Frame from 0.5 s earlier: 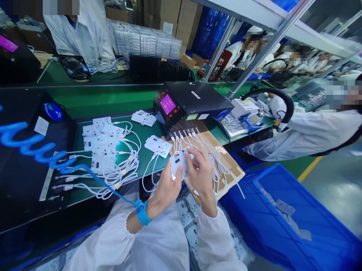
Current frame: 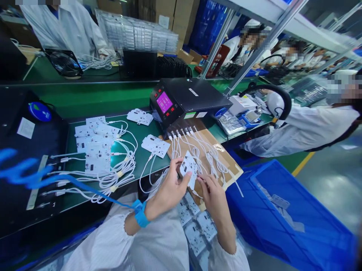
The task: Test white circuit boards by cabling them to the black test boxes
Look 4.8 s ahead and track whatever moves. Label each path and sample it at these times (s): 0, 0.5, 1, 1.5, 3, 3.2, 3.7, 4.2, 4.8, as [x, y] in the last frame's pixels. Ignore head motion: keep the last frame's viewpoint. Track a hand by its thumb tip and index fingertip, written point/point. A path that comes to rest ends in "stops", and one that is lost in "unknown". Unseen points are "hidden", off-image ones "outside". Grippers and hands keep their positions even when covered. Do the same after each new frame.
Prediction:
white circuit board: [189, 169] [183, 175] stops
small stack of white circuit boards: [140, 117] [146, 118] [143, 117] [139, 114] [179, 179] [181, 167] [180, 167] [180, 167] [178, 170]
white test cable: hidden hidden hidden hidden [255, 179] [233, 178] [215, 193] [212, 194] [202, 197]
left hand: [189, 171]/[184, 160] [147, 118]/[144, 113] [140, 113]/[133, 110] [138, 103]/[134, 104] [180, 176]/[169, 163] [176, 166]/[172, 157] [178, 164]/[170, 158] [177, 167]/[162, 154] [177, 169]/[167, 157]
right hand: [200, 179]/[196, 177] [198, 177]/[197, 176] [193, 180]/[192, 176] [192, 176]/[192, 175] [240, 180]/[237, 179] [220, 180]/[214, 176] [203, 184]/[199, 181] [201, 183]/[197, 181] [199, 188]/[198, 180]

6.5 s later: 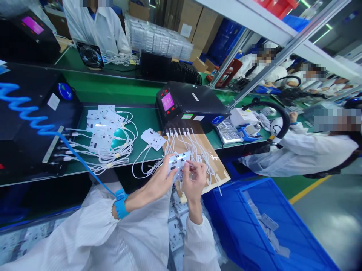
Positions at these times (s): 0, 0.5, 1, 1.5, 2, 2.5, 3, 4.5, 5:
small stack of white circuit boards: [179, 163] [180, 162] [180, 167] [182, 165] [176, 157] [172, 153] [189, 167] [188, 162] [189, 163]
white test cable: [191, 163] [192, 163] [191, 163] [195, 163] [189, 165] [183, 165] hidden hidden hidden
white test cable: hidden hidden hidden hidden hidden hidden [201, 188] [202, 176] [203, 176]
left hand: [178, 168]/[177, 156] [179, 170]/[179, 157] [182, 169]/[179, 158] [179, 159]/[179, 155] [171, 156]/[169, 151] [170, 157]/[162, 150] [189, 166]/[179, 162] [189, 162]/[182, 152] [190, 163]/[185, 154]
right hand: [187, 164]/[186, 162] [188, 165]/[186, 163] [187, 165]/[185, 164] [193, 166]/[192, 163] [189, 168]/[187, 166] [178, 170]/[176, 166] [205, 197]/[202, 191] [202, 178]/[200, 174] [201, 178]/[199, 173]

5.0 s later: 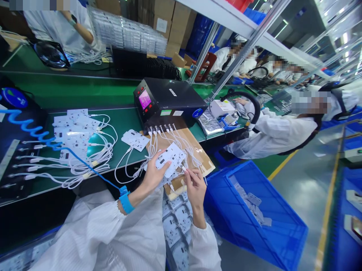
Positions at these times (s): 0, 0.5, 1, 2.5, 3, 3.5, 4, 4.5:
small stack of white circuit boards: [171, 160] [174, 162] [175, 163] [176, 169] [180, 168] [181, 166] [188, 159] [195, 162]
white test cable: hidden hidden hidden [183, 153] [185, 153] [188, 154] [201, 169] [206, 166]
left hand: [171, 159]/[166, 151] [174, 162]/[171, 152] [177, 163]/[174, 154] [183, 165]/[183, 156] [185, 166]/[187, 156] [186, 166]/[189, 156] [185, 160]/[184, 149] [186, 155]/[187, 150]

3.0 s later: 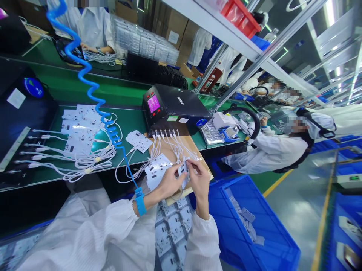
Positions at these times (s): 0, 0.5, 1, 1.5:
small stack of white circuit boards: [182, 173] [184, 172] [190, 166] [197, 170]
white test cable: [188, 160] [191, 161] [201, 177] [207, 175]
left hand: [187, 172]/[190, 163] [188, 172]/[192, 163] [187, 166]/[187, 156] [189, 161]/[190, 157]
right hand: [188, 163]/[187, 161] [192, 162]/[188, 162] [199, 184]/[197, 181] [207, 181]/[205, 179]

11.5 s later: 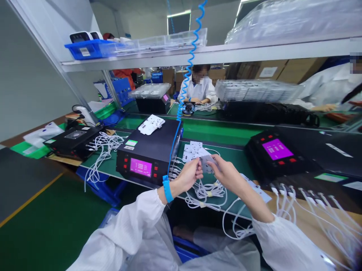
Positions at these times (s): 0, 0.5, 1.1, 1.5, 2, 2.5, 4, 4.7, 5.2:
bunch of white circuit boards: [207, 163] [226, 148] [234, 149] [229, 150] [219, 146] [221, 147] [234, 152] [215, 135] [211, 140]
bundle of white test cables: [207, 191] [213, 185] [205, 190] [205, 187] [206, 189] [208, 189] hidden [203, 187] [204, 190]
left hand: [202, 155]/[200, 165] [220, 164]/[220, 171] [209, 157]/[211, 162] [205, 145]/[206, 149] [210, 151]/[212, 157] [224, 143]/[210, 155] unknown
right hand: [208, 162]/[206, 161] [239, 148]/[235, 147] [242, 150]/[245, 147] [232, 150]/[229, 149] [215, 152]/[217, 141] [220, 150]/[216, 148] [236, 149]/[245, 145] [221, 140]/[214, 133] [215, 149]/[208, 144]

